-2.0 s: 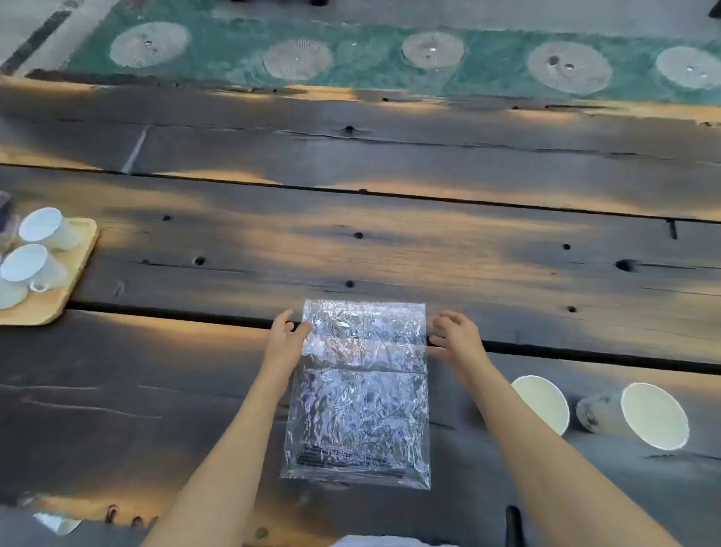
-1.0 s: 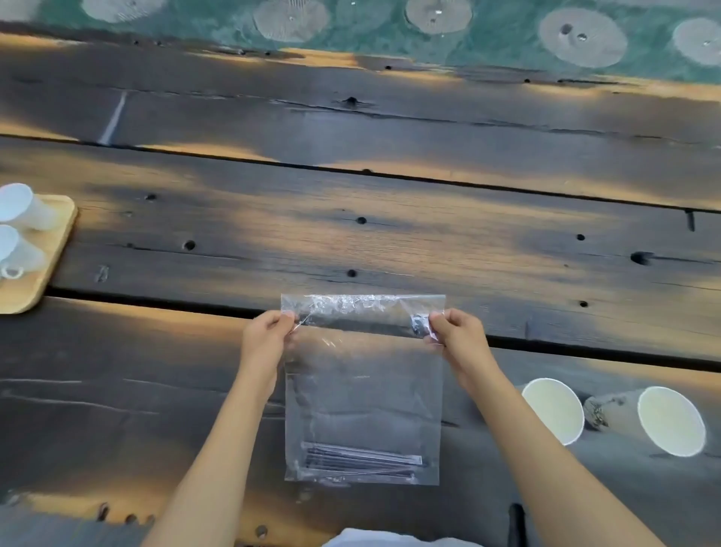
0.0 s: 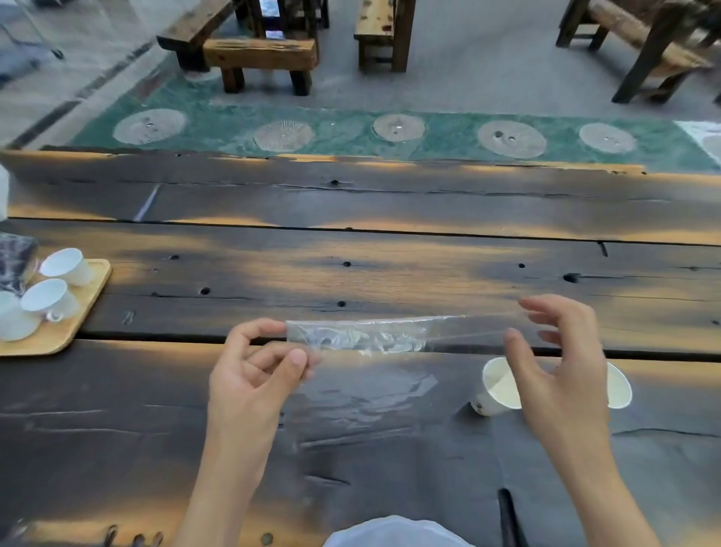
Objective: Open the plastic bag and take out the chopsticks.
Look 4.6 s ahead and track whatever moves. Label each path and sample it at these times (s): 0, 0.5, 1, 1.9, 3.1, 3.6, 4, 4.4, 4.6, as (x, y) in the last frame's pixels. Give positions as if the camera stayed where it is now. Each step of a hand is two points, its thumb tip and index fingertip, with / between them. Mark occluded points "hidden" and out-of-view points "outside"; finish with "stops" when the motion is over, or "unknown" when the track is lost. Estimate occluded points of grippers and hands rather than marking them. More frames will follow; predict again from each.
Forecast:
clear plastic bag: (394, 378) (388, 404) (409, 428) (425, 420) (418, 388) (419, 396) (421, 387) (408, 390) (401, 393)
left hand: (303, 353)/(287, 329) (367, 381)/(367, 368) (379, 369)/(385, 368) (390, 375)/(390, 384) (346, 376)/(362, 353) (331, 325)/(334, 337) (363, 347)/(354, 348) (340, 310)/(332, 326) (331, 304)/(326, 322)
right hand: (509, 329)/(513, 303) (370, 338)/(384, 335) (371, 372)/(380, 356) (393, 329)/(392, 346) (506, 359)/(500, 370) (501, 359)/(486, 365) (485, 360)/(480, 373) (478, 361)/(481, 380) (474, 361)/(477, 382)

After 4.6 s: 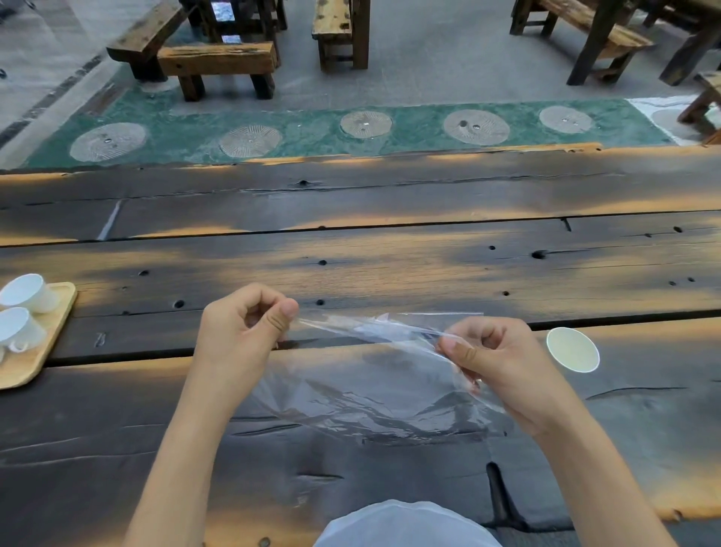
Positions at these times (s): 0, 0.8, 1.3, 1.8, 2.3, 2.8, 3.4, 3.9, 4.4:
clear plastic bag: (372, 378) (387, 383) (382, 306) (430, 272) (409, 310) (388, 330) (380, 339) (393, 344) (438, 381)
bunch of bare black chopsticks: hidden hidden (377, 405) (353, 357) (299, 346) (274, 350) (276, 356) (276, 355) (305, 351)
bunch of plastic-wrapped chopsticks: hidden hidden (381, 408) (355, 362) (301, 350) (276, 354) (278, 361) (278, 359) (307, 355)
left hand: (296, 299)/(292, 317) (371, 299)/(362, 316) (299, 322)/(299, 309) (356, 345)/(361, 342) (307, 336)/(306, 329) (287, 340)/(285, 328) (283, 345)/(285, 338) (279, 344)/(281, 335) (306, 342)/(312, 334)
right hand: (438, 339)/(444, 359) (433, 341)/(436, 366) (440, 281)/(435, 298) (500, 269)/(494, 264) (531, 261)/(539, 200) (486, 278)/(482, 291) (482, 311)/(484, 319) (485, 310)/(501, 313) (395, 378)/(365, 321)

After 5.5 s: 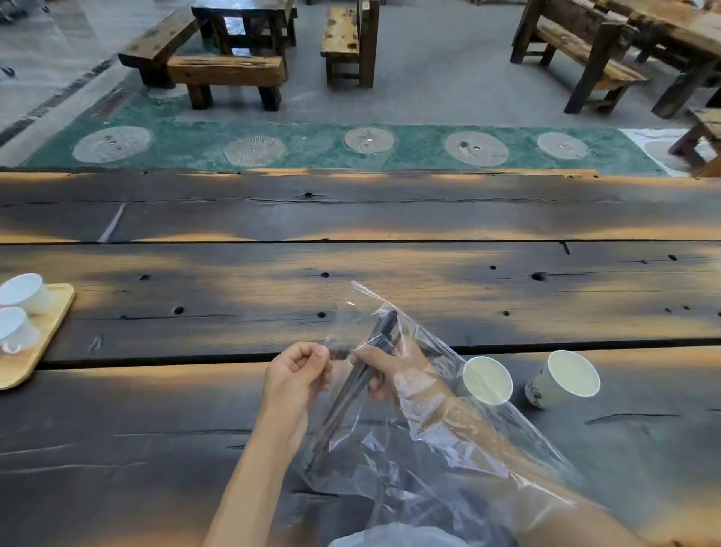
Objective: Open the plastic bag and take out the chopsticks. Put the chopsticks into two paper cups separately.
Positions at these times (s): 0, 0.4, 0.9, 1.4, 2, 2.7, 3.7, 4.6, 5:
clear plastic bag: (417, 429) (416, 437) (420, 423) (431, 395) (321, 365) (284, 373) (287, 371) (259, 342) (248, 343)
bunch of bare black chopsticks: (354, 389) (351, 396) (354, 396) (380, 369) (448, 337) (396, 418) (387, 417) stops
bunch of plastic-wrapped chopsticks: (351, 395) (349, 400) (352, 401) (380, 372) (448, 340) (395, 422) (383, 420) stops
left hand: (325, 351)/(330, 356) (349, 362)/(351, 372) (348, 347)/(351, 352) (337, 346)/(332, 352) (276, 399)/(273, 399) (290, 418)/(283, 422) (357, 426)/(362, 418) (317, 390)/(287, 373) (305, 393)/(299, 402)
right hand: (352, 348)/(355, 356) (345, 367)/(351, 382) (346, 361)/(359, 382) (394, 339)/(402, 349) (454, 322)/(460, 328) (395, 397)/(400, 396) (428, 415)/(421, 420) (440, 413)/(440, 410) (432, 414)/(438, 416)

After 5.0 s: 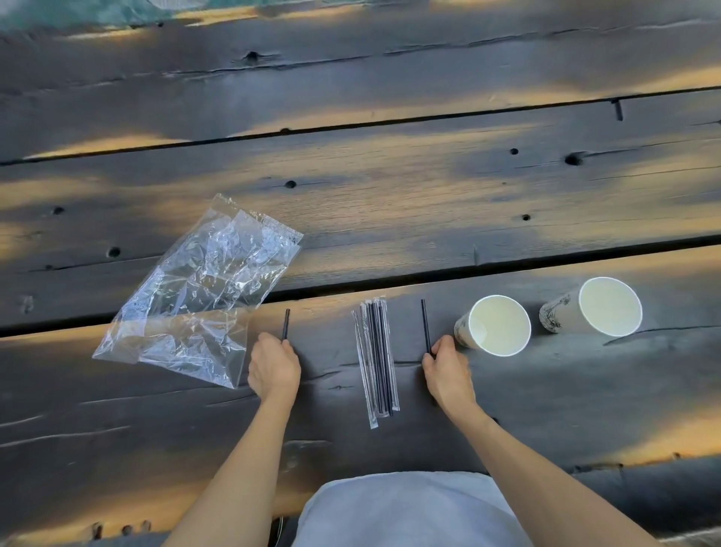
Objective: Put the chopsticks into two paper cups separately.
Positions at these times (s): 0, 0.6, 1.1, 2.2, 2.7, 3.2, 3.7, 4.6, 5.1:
bunch of bare black chopsticks: (379, 359) (378, 355) (330, 359) (330, 356) (332, 363) (321, 364) (325, 364) (396, 351) (443, 362)
left hand: (283, 342)/(277, 350) (351, 336)/(363, 337) (330, 338)/(344, 348) (336, 339)/(350, 345) (340, 347)/(353, 349) (327, 344)/(337, 347) (332, 343)/(344, 344) (401, 368)/(394, 390) (441, 389)/(433, 403)
right hand: (430, 354)/(436, 356) (390, 352)/(390, 356) (382, 354)/(391, 361) (366, 351)/(365, 358) (395, 355)/(399, 358) (370, 344)/(375, 349) (375, 353)/(378, 358) (381, 331)/(383, 348) (424, 361)/(428, 369)

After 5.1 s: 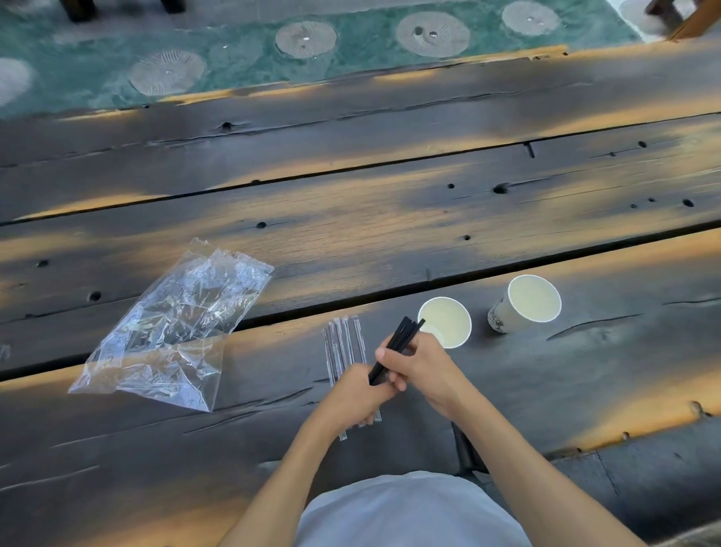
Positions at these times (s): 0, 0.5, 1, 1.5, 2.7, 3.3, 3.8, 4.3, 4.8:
bunch of bare black chopsticks: (394, 352) (504, 301) (463, 319) (462, 327) stops
bunch of plastic-wrapped chopsticks: (349, 363) (349, 363) (349, 363) (349, 363) (355, 385) (461, 356) (594, 292) (543, 298) (562, 296)
left hand: (397, 381)/(391, 394) (351, 376)/(351, 382) (339, 378)/(342, 383) (324, 365)/(323, 362) (348, 363)/(352, 365) (395, 363)/(392, 366) (393, 357)/(394, 359) (373, 359)/(376, 363) (261, 381)/(264, 380)
right hand: (377, 352)/(381, 359) (506, 289)/(506, 294) (466, 312)/(463, 314) (414, 306)/(404, 306) (353, 370)/(354, 369) (481, 336)/(481, 337) (609, 283)/(608, 282) (557, 286)/(559, 293) (492, 245)/(482, 235)

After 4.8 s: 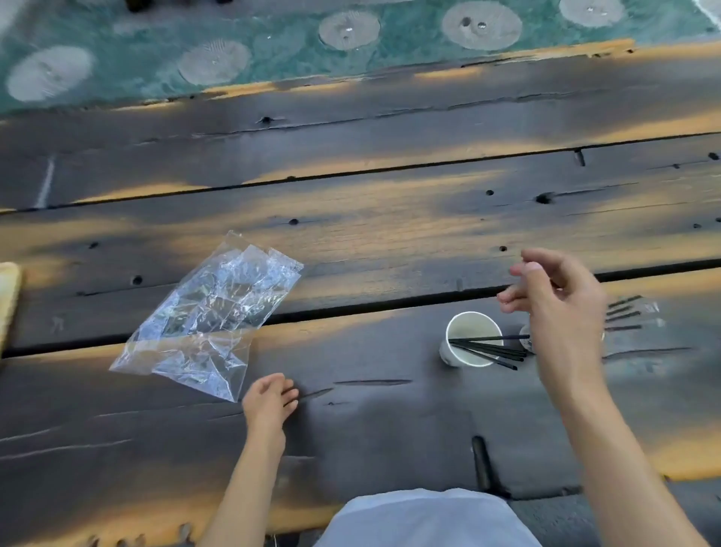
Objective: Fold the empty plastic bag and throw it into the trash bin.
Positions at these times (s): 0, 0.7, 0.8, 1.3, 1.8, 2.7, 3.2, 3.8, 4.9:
clear plastic bag: (210, 321) (224, 307) (243, 307) (310, 311) (320, 313) (333, 299) (328, 326) stops
left hand: (283, 379)/(285, 378) (254, 369)/(258, 373) (277, 369)/(279, 373) (326, 408)/(324, 405) (324, 416)/(325, 417) (292, 363)/(289, 366) (289, 418)/(287, 423) (313, 377)/(321, 380) (249, 289)/(247, 284)
right hand: (532, 269)/(522, 258) (336, 360)/(326, 361) (336, 349)/(331, 351) (362, 300)/(365, 312) (382, 296)/(382, 301) (398, 373)/(398, 368) (417, 381)/(413, 377) (371, 375)/(364, 377) (377, 261)/(375, 257)

